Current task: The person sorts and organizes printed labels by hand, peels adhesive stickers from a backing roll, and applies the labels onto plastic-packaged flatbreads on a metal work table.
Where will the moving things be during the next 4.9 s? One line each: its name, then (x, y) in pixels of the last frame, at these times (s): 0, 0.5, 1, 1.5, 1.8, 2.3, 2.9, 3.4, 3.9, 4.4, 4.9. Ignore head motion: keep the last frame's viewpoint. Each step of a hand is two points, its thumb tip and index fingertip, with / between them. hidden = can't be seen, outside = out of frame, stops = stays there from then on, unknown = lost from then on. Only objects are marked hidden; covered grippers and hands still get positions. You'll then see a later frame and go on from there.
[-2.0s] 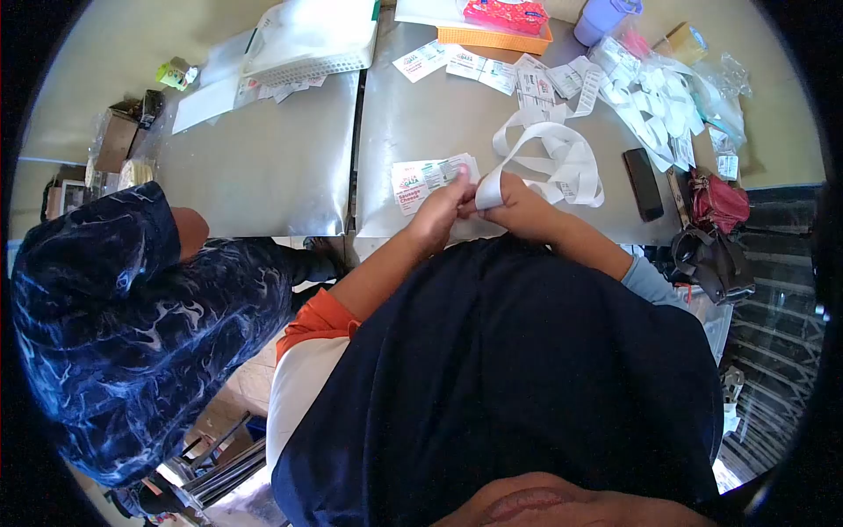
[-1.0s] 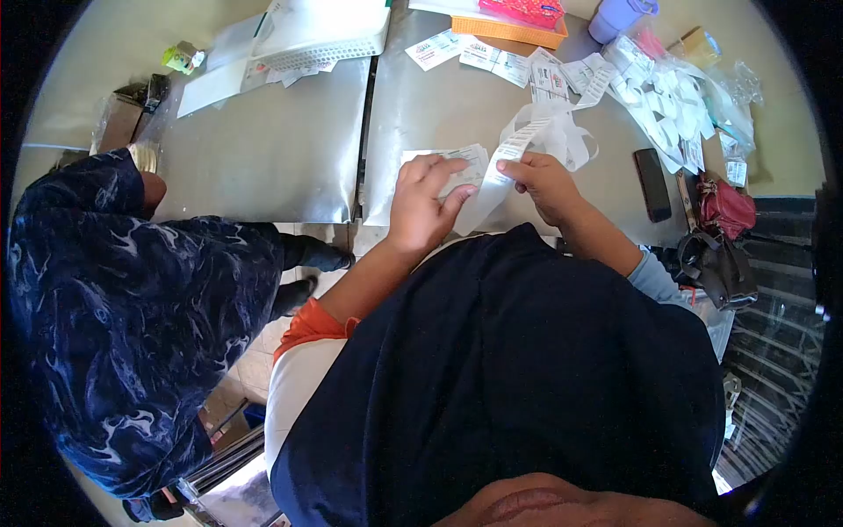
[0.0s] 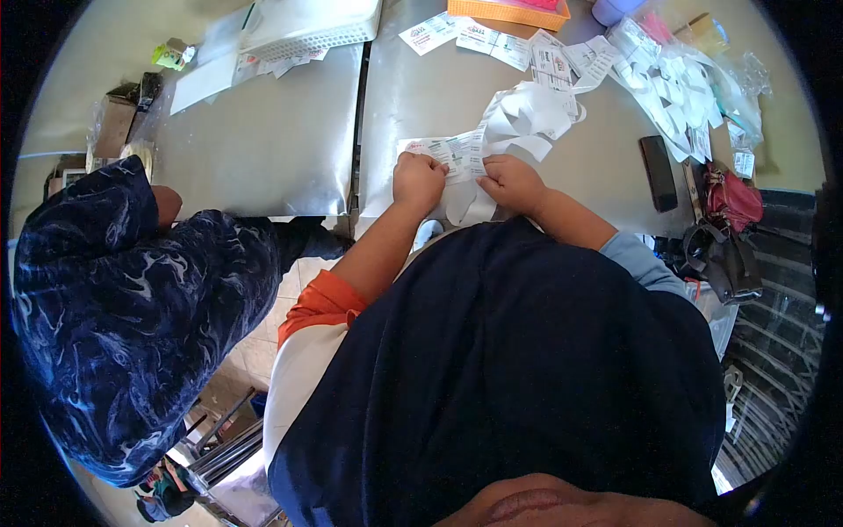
long white sticker backing strip: (520, 121) (523, 122) (529, 122) (535, 115) (538, 116) (533, 119) (547, 146) (577, 160) (598, 154) stops
printed paper label: (447, 157) (452, 160) (451, 144) (438, 27) (442, 27) (433, 32) stops
left hand: (444, 168)/(434, 170) (431, 169)/(404, 150) (406, 148)/(398, 145) (404, 30)/(402, 31) (415, 27)/(404, 19) (456, 162)/(451, 150) (470, 190)/(467, 167) (471, 194)/(469, 188) (446, 169)/(437, 170) (443, 177)/(413, 162) (418, 168)/(405, 154)
right hand: (481, 182)/(488, 180) (487, 177)/(489, 173) (505, 169)/(501, 160) (503, 168)/(499, 158) (504, 169)/(500, 159) (501, 157)/(494, 154) (484, 164)/(479, 178) (488, 165)/(486, 172) (487, 182)/(485, 172) stops

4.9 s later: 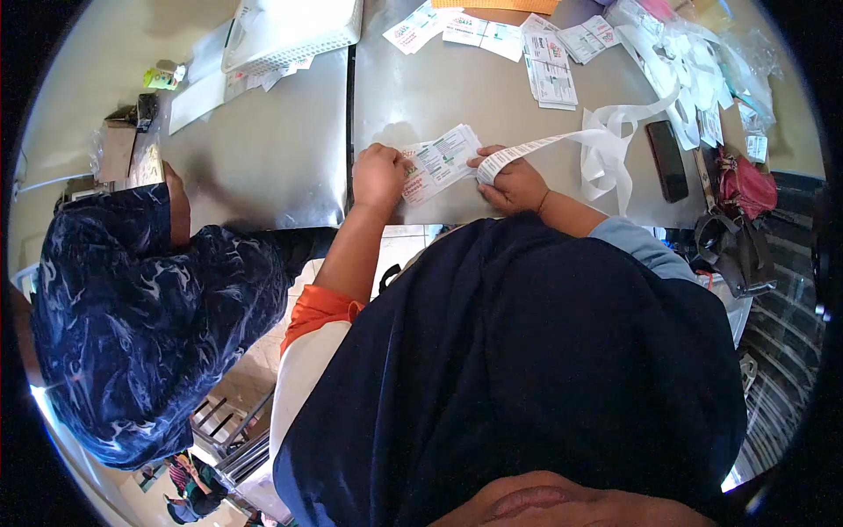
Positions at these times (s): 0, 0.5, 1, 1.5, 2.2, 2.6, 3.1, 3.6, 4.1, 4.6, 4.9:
long white sticker backing strip: (598, 142) (599, 139) (601, 138) (604, 136) (603, 138) (585, 143) (586, 153) (587, 153) (583, 150) (580, 144) (582, 142)
printed paper label: (440, 161) (435, 148) (442, 144) (410, 27) stops
left hand: (409, 172)/(396, 158) (403, 161)/(394, 155) (418, 144)/(412, 152) (383, 26)/(379, 30) (430, 141)/(426, 136) (450, 169)/(442, 155) (475, 189)/(468, 165) (483, 194)/(479, 181) (476, 191)/(474, 182) (449, 169)/(440, 172) (454, 171)/(431, 167)
right hand: (485, 186)/(477, 174) (483, 185)/(475, 170) (484, 183)/(478, 169) (484, 185)/(476, 171) (488, 178)/(479, 164) (484, 147)/(476, 148) (487, 161)/(479, 178) (493, 162)/(495, 181) (499, 147)/(502, 171) (484, 173)/(492, 176) (484, 169)/(493, 174)

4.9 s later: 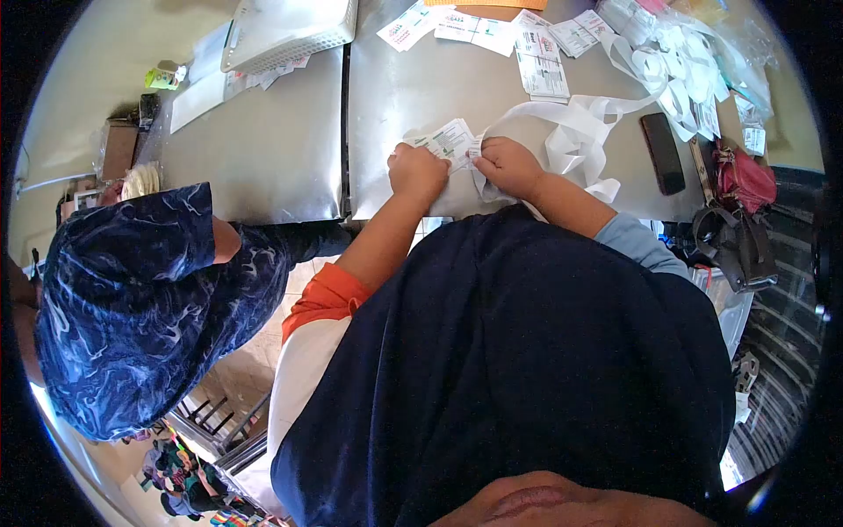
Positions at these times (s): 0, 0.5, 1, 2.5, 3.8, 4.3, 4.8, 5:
long white sticker backing strip: (573, 133) (577, 135) (576, 129) (579, 106) (563, 166) stops
printed paper label: (445, 141) (437, 149) (404, 114) (407, 26) stops
left hand: (446, 164)/(424, 161) (421, 175)/(396, 156) (376, 126)/(377, 127) (459, 121)/(454, 100) (448, 181)/(442, 172) stops
right hand: (476, 162)/(485, 166) (481, 157)/(489, 161) (481, 168)/(488, 167) (477, 161)/(487, 162) (453, 162)/(462, 168) stops

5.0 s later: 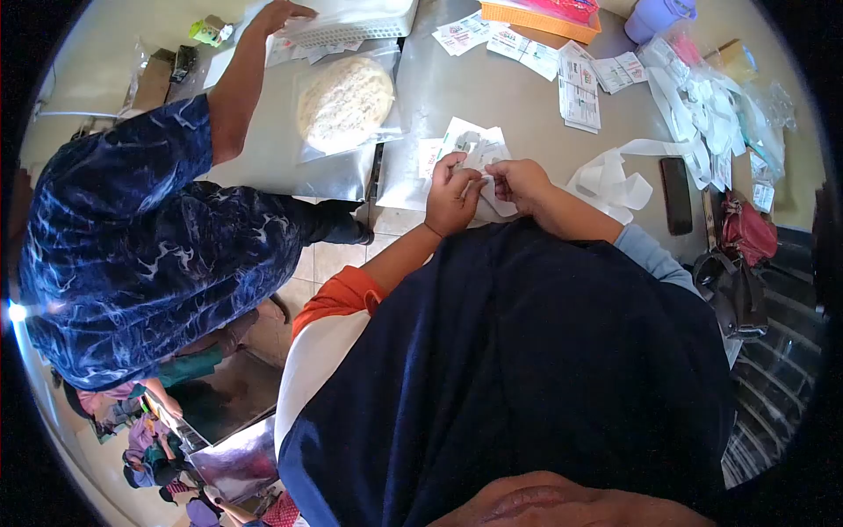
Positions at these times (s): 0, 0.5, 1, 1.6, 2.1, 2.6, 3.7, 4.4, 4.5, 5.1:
long white sticker backing strip: (599, 182) (599, 176) (589, 166) (593, 161) (622, 180) stops
printed paper label: (466, 141) (466, 141) (466, 141) (464, 149) (465, 97) (375, 96) (350, 108) (341, 111) (345, 110) (349, 111)
flatbread in clear plastic bag: (346, 103) (346, 103) (346, 103) (346, 103) (344, 102) (350, 110) (362, 129) (358, 134) (360, 134) (368, 129)
left hand: (481, 184)/(477, 176) (467, 163)/(465, 162) (462, 160)/(456, 161) (447, 186)/(421, 167) (404, 106)/(384, 106) (389, 124)/(386, 127) (366, 175)/(365, 192) (395, 176)/(405, 183) stops
right hand: (487, 165)/(493, 173) (504, 145)/(508, 152) (493, 164)/(491, 161) (492, 157)/(492, 157) (479, 103)/(478, 105) (386, 95)/(388, 98) (398, 140)/(386, 113) (380, 139)/(359, 118) (385, 137)/(361, 115) (380, 113)/(380, 113)

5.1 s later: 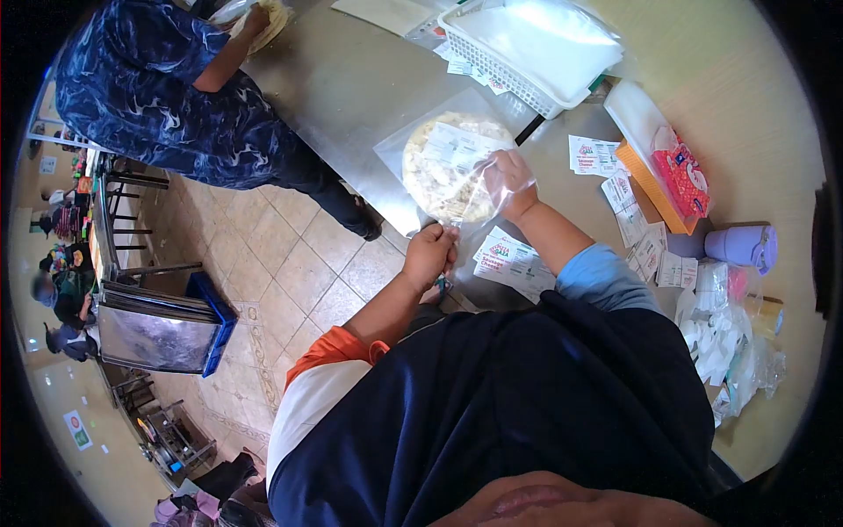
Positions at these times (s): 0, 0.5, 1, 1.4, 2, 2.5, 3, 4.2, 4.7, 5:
stack of printed labels: (514, 263) (514, 263) (514, 263) (514, 263) (514, 263) (514, 263) (521, 273) (540, 258) (568, 286) (687, 255)
flatbread in clear plastic bag: (457, 167) (458, 168) (483, 140) (617, 340) outside outside hidden hidden hidden hidden
left hand: (455, 230)/(456, 242) (458, 231)/(455, 245) (476, 112)/(465, 138) (691, 303)/(661, 334) (627, 315)/(610, 324) (619, 311)/(607, 313) (575, 282)/(564, 281) (527, 282)/(534, 263) (566, 287)/(574, 268) (554, 262)/(552, 236)
right hand: (487, 172)/(486, 172) (487, 193)/(492, 170) (554, 217)/(547, 220) (635, 363)/(655, 350) outside outside (597, 518)/(604, 519) (615, 330)/(655, 300) (613, 313)/(613, 302) (704, 279)/(703, 273)

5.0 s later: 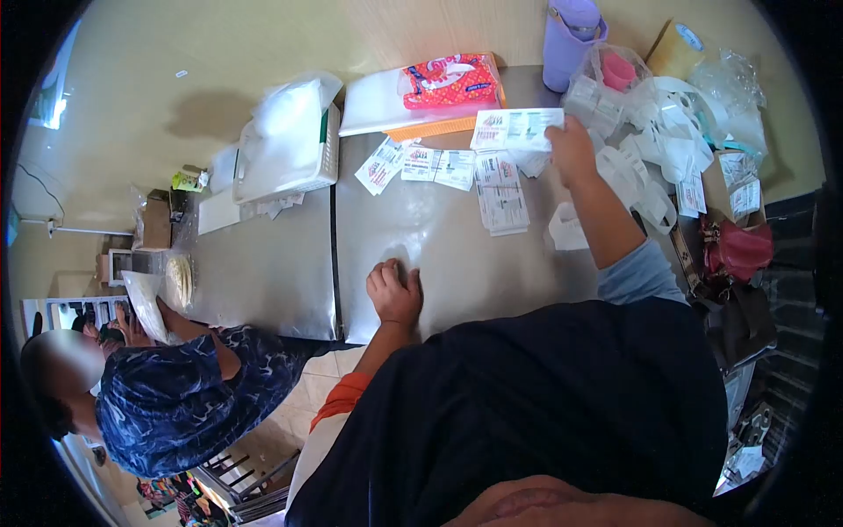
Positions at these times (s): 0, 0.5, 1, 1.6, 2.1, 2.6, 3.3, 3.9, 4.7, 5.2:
stack of printed labels: (516, 129) (505, 105) (482, 116) stops
flatbread in clear plastic bag: hidden hidden hidden (272, 270) (272, 270) (272, 270) (272, 270) (269, 269) (282, 271) (334, 313)
white tissue: hidden hidden (454, 67) (386, 55) (368, 293) (333, 339) (338, 317) (330, 319) (324, 320) (354, 382)
left hand: (413, 272)/(392, 261) (412, 270)/(392, 260) (412, 271)/(392, 261) (409, 273)/(391, 262) (364, 281)/(385, 264) (324, 313)/(342, 289) (327, 306)/(338, 296) (269, 279)/(266, 279) (299, 307)/(309, 307) (333, 367)/(344, 368)
right hand: (547, 128)/(547, 123) (534, 82)/(546, 69) (464, 58)/(465, 47) (411, 56)/(397, 45) (376, 306)/(359, 302) (323, 360)/(299, 304) (317, 353)/(301, 314) (366, 208)/(366, 179) (313, 260)/(318, 252) (358, 298)/(368, 300)

